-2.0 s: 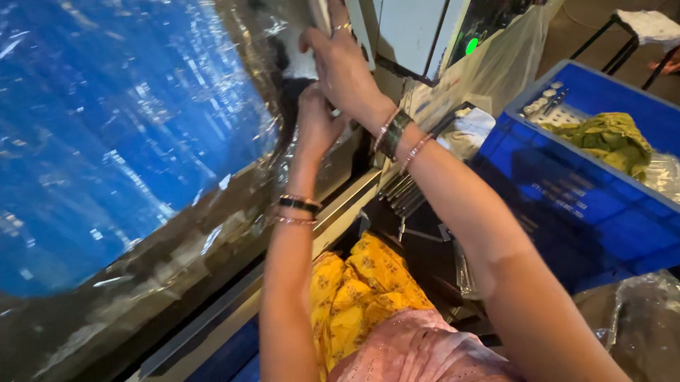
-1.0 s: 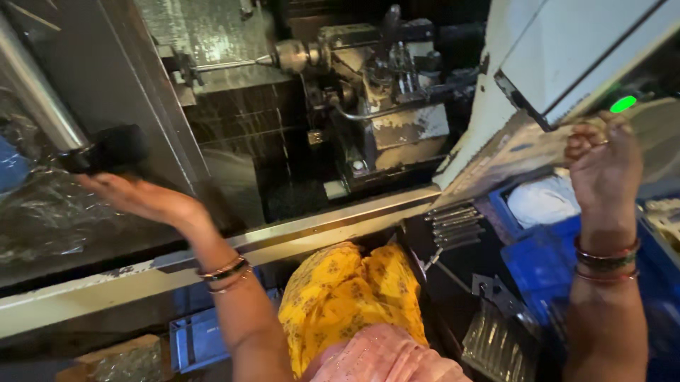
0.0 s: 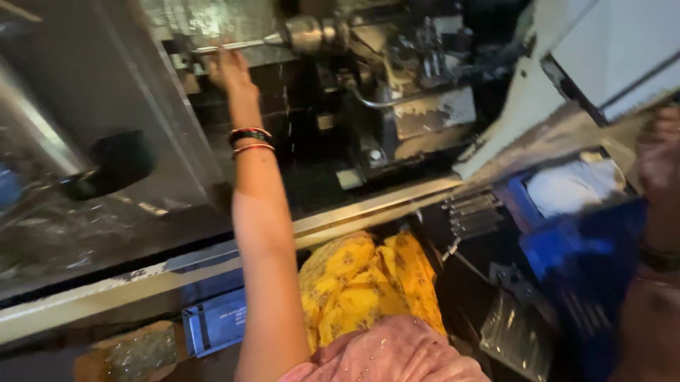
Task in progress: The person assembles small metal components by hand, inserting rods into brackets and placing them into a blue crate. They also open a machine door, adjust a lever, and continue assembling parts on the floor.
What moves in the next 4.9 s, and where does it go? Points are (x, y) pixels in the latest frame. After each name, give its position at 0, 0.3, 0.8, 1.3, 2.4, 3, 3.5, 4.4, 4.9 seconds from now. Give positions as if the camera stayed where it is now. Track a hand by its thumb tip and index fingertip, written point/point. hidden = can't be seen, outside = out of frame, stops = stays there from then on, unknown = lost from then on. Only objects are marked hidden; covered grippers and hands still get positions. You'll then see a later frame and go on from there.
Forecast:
shiny machined steel rod: (229, 46) (238, 60) (463, 195) (462, 250) (456, 249) stops
small metal drive clamp: (185, 54) (207, 53) (463, 210) (475, 255) stops
dull steel rod: (471, 266) (471, 266) (485, 263) (499, 260) (239, 56) (235, 46) (233, 43) stops
small metal drive clamp: (452, 249) (452, 249) (456, 246) (510, 244) (207, 51) (201, 49) (198, 48) (193, 53) (193, 53)
left hand: (212, 25)/(205, 24) (228, 37)/(221, 26) (428, 193)/(432, 191) (464, 248)/(477, 239) (257, 39)/(250, 40) (249, 14)/(243, 16) (247, 13)/(241, 9) (274, 52)/(250, 29) unknown
right hand: (678, 120)/(664, 108) (511, 228)/(511, 205) (454, 257)/(447, 238) (494, 245)/(517, 222) (679, 87)/(663, 76) (678, 90)/(658, 66) (678, 95)/(657, 80) outside outside/(673, 113)

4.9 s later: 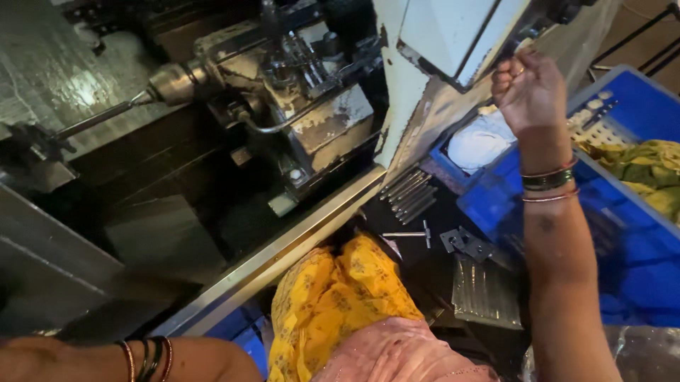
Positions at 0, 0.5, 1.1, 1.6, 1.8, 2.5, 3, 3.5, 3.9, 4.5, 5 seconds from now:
sliding machine door with blue window: (53, 271) (64, 259) (139, 180) (203, 143) (192, 162) (204, 218) stops
shiny machined steel rod: (405, 235) (405, 235) (405, 235) (403, 236) (401, 236) (387, 227) (378, 228) (390, 218) (468, 203) (465, 230) (459, 227)
small metal drive clamp: (427, 235) (427, 235) (427, 235) (418, 230) (414, 228) (401, 221) (433, 237) stops
right hand: (531, 54)/(521, 60) (541, 47)/(515, 56) (452, 137)/(439, 146) (416, 236)/(413, 231) (417, 234)/(413, 232) (387, 231)/(384, 226) (417, 223)/(415, 217) (394, 217)/(387, 217) (453, 210)/(460, 208) (450, 240)/(462, 234) (448, 241)/(450, 234)

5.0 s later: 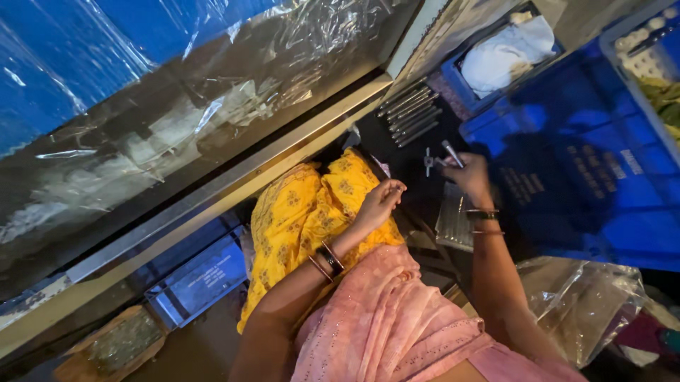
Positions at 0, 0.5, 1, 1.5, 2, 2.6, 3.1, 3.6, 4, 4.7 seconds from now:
shiny machined steel rod: (454, 155) (406, 146) (410, 164) (403, 172) (435, 174) (455, 160) (455, 155) (405, 165) (393, 174) (403, 166)
flat notched metal gauge: (447, 164) (395, 181) (392, 178) (394, 176) (377, 179) (375, 201) (384, 209) (374, 198) (381, 204) (385, 209)
flat notched metal gauge: hidden hidden hidden hidden hidden hidden (421, 166) (379, 174) (385, 177) (396, 177)
left hand: (400, 190)/(404, 187) (385, 184)/(386, 180) (385, 181)/(392, 179) (384, 178)/(393, 177) (367, 174)/(375, 173) (371, 180)/(372, 191) (389, 184)/(394, 180) (371, 169)/(380, 174) (376, 175)/(385, 181) (383, 178)/(395, 182)
right hand: (438, 168)/(442, 161) (405, 158)/(398, 158) (419, 169)/(415, 162) (417, 173)/(414, 168) (415, 177)/(434, 183) (438, 169)/(454, 165) (429, 175)/(442, 164) (406, 181)/(405, 170) (407, 179)/(402, 168) (406, 188)/(403, 163)

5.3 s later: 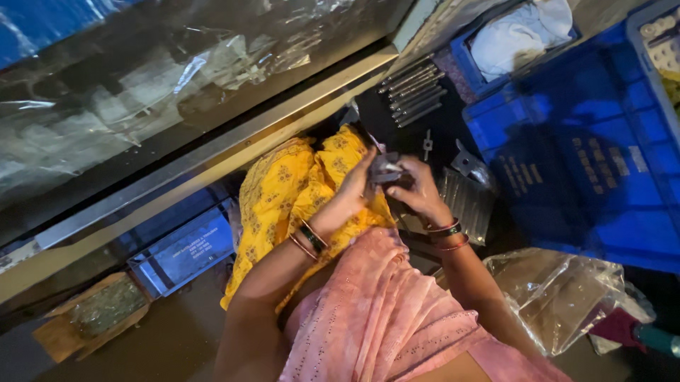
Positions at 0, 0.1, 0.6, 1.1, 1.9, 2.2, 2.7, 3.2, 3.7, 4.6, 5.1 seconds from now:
shiny machined steel rod: (392, 162) (389, 178) (473, 152) (461, 154) (419, 150) (406, 166) (452, 156) (456, 150) (430, 148) (429, 143) (394, 156)
flat notched metal gauge: (385, 170) (382, 174) (366, 177) (374, 190) hidden hidden hidden hidden hidden hidden hidden
flat notched metal gauge: (464, 161) (464, 161) (464, 161) (463, 164) (406, 177) (410, 179) (368, 170) (375, 188) (373, 199) (370, 194) (377, 199)
flat notched metal gauge: hidden hidden hidden hidden hidden hidden hidden hidden (424, 170) (387, 162) (397, 169)
left hand: (374, 154)/(382, 164) (374, 151)/(382, 165) (361, 154)/(366, 168) (380, 161)/(384, 174) (394, 178)/(397, 187) (397, 176)/(400, 186) (364, 151)/(369, 159) (373, 166)/(383, 169) (379, 166)/(389, 185) (380, 165)/(384, 164) (390, 171)/(388, 157)
right hand: (388, 188)/(391, 169) (384, 190)/(383, 176) (469, 168)/(467, 158) (455, 172)/(461, 150) (399, 192)/(409, 153) (392, 189)/(401, 158) (427, 167)/(436, 167) (444, 166)/(455, 152) (412, 181)/(421, 166) (428, 149)/(423, 138) (380, 180)/(397, 167)

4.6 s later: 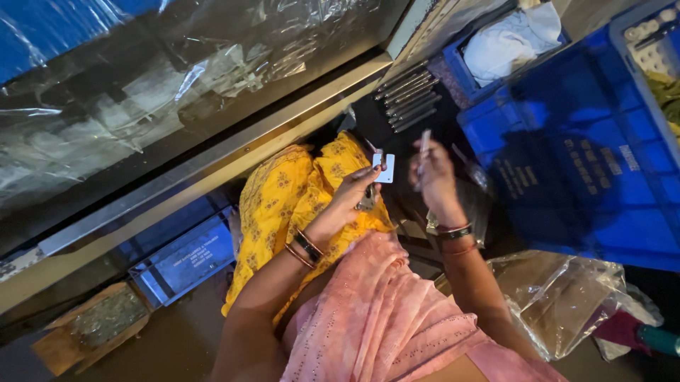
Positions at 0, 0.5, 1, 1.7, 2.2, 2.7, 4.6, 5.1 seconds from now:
shiny machined steel rod: (424, 149) (390, 161) (386, 175) (392, 196) (406, 194) (453, 175) hidden hidden
flat notched metal gauge: (384, 168) (393, 174) (388, 182) (381, 195) (403, 194) (463, 169) hidden hidden
left hand: (377, 170)/(381, 169) (387, 176)/(385, 163) (402, 199)/(393, 166) (389, 188)/(385, 191) (412, 176)/(407, 185) (461, 154)/(458, 167) (619, 67)/(662, 17) (634, 65)/(657, 20)
right hand: (423, 154)/(418, 144) (377, 185)/(394, 172) (375, 184)/(382, 180) (386, 209)/(384, 199) (405, 202)/(406, 204) (462, 177)/(454, 190) unknown

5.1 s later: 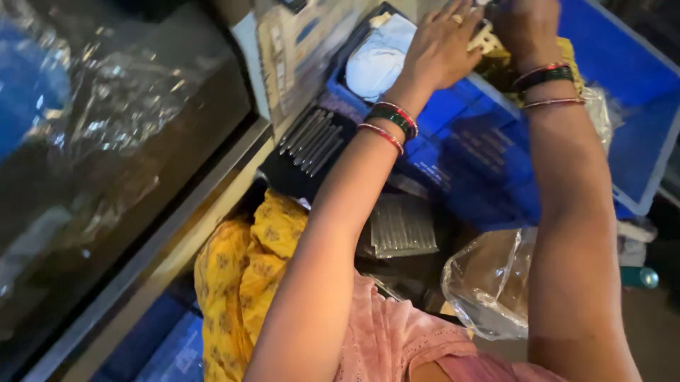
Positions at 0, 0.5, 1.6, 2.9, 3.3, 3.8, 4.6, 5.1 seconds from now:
small metal drive clamp: (321, 195) (321, 195) (321, 195) (321, 195) (321, 195) (316, 198) (332, 185) (332, 185)
dull steel rod: (325, 158) hidden (327, 160) (353, 185) (338, 185) (333, 183) (343, 169) (343, 169)
left hand: (478, 49)/(477, 7) (354, 181)/(357, 160) (314, 212)/(319, 202) (266, 203)/(247, 214) (327, 222)/(312, 222) (328, 220)/(311, 223) (314, 208)/(312, 224) (285, 201)/(320, 202)

